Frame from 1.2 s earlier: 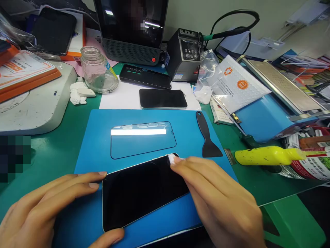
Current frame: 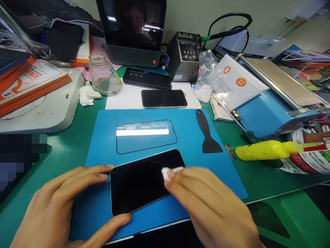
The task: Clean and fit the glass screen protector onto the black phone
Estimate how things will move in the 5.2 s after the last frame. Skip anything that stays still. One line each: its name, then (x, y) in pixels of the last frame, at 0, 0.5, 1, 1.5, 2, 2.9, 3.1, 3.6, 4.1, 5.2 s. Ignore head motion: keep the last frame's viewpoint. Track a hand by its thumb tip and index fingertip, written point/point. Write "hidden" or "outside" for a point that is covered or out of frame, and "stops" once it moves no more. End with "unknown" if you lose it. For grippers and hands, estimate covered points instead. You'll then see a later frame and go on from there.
black phone with silver edge: hidden hidden (147, 180) (152, 179) (150, 180) (145, 174) (144, 175) (141, 176) (143, 177) (146, 178)
white cleaning wipe: (168, 173) (159, 182) (156, 151) (128, 185) (157, 155) (114, 162) (131, 163) (107, 163) (112, 185) (112, 206)
right hand: (184, 184)/(166, 176) (174, 189)/(156, 184) (169, 178)/(154, 173) (153, 189)/(139, 182) (157, 178)/(143, 166) (130, 179)/(117, 174) (128, 183)/(117, 176) (122, 181)/(112, 170) (124, 193)/(109, 191) (135, 217)/(121, 208)

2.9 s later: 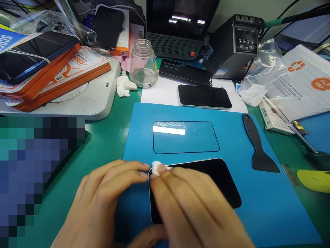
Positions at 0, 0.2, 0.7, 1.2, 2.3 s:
white cleaning wipe: (157, 167) (175, 172) (150, 167) (160, 197) (159, 223)
left hand: (161, 214)/(142, 178) (160, 212)/(145, 177) (157, 208)/(144, 173) (156, 206)/(146, 173) (142, 210)/(144, 177)
right hand: (179, 194)/(161, 183) (174, 197)/(159, 183) (171, 195)/(156, 176) (179, 214)/(157, 203) (189, 245)/(171, 228)

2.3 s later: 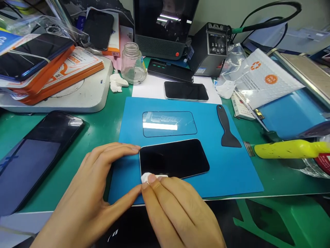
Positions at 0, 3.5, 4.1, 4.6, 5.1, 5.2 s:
white cleaning wipe: (147, 178) (196, 136) (165, 145) (141, 151) (159, 144) (162, 143)
right hand: (167, 189)/(155, 181) (204, 153)/(191, 135) (163, 164)/(151, 148) (154, 166)/(145, 150) unknown

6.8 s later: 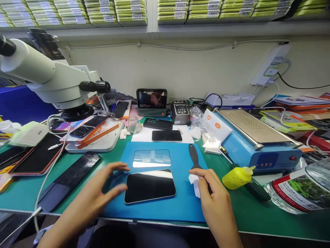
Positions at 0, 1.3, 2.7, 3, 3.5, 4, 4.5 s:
black-rimmed glass screen protector: (152, 158) (142, 151) outside outside outside outside outside
white cleaning wipe: (194, 183) (189, 175) stops
left hand: (125, 181)/(125, 165) (134, 159)/(137, 145) outside outside outside outside outside
right hand: (200, 173)/(189, 172) (200, 174)/(193, 164) outside outside outside unknown

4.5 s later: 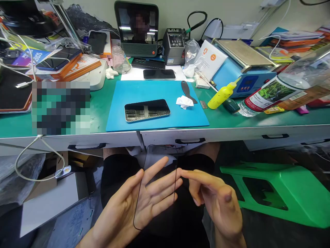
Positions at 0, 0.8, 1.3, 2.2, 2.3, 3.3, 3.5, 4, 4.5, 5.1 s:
black-rimmed glass screen protector: (156, 189) (160, 186) (154, 181) (155, 177) (154, 177) (144, 136) (147, 141) (153, 146) (154, 148) (150, 153)
left hand: (142, 168)/(166, 158) (145, 168)/(171, 159) (139, 163)/(164, 154) (146, 168)/(165, 153) (145, 168)/(164, 153) (131, 122)/(150, 110) (135, 125)/(155, 112) (139, 129)/(161, 121) (141, 131)/(163, 126) (138, 131)/(164, 120)
right hand: (228, 185)/(181, 172) (210, 157)/(173, 163) (232, 151)/(219, 173) (241, 145)/(231, 152) (247, 140)/(237, 152) (206, 120)/(195, 115) (215, 133)/(184, 142) (198, 138)/(171, 149) (204, 126)/(175, 128) (226, 126)/(203, 136)

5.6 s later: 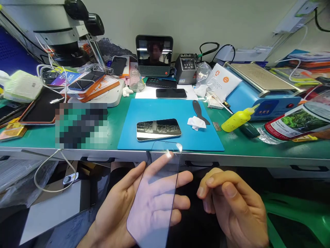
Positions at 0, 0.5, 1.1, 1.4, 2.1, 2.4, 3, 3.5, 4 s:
black phone with silver edge: (158, 130) (158, 130) (158, 130) (160, 129) (157, 123) (157, 123) (157, 123) (158, 125) (151, 114)
black-rimmed glass screen protector: (156, 193) (158, 187) (149, 181) (135, 156) (143, 148) (165, 131) (177, 133) (189, 125) (186, 125)
white cleaning wipe: (196, 123) (196, 123) (196, 123) (196, 123) (196, 123) (210, 121) (213, 137) (222, 133) (220, 133)
left hand: (149, 162)/(175, 152) (146, 160)/(173, 149) (137, 151)/(163, 144) (124, 143)/(143, 126) (134, 127)/(154, 126) (157, 115)/(176, 121) (167, 108)/(183, 123) (159, 133)/(157, 109) (155, 116)/(151, 102)
right hand: (226, 180)/(208, 184) (207, 181)/(193, 182) (173, 147)/(177, 117) (164, 138)/(164, 109) (199, 113)/(196, 109) (202, 117)/(201, 119) (206, 113)/(194, 125) (221, 111)/(205, 118) (217, 113)/(201, 120)

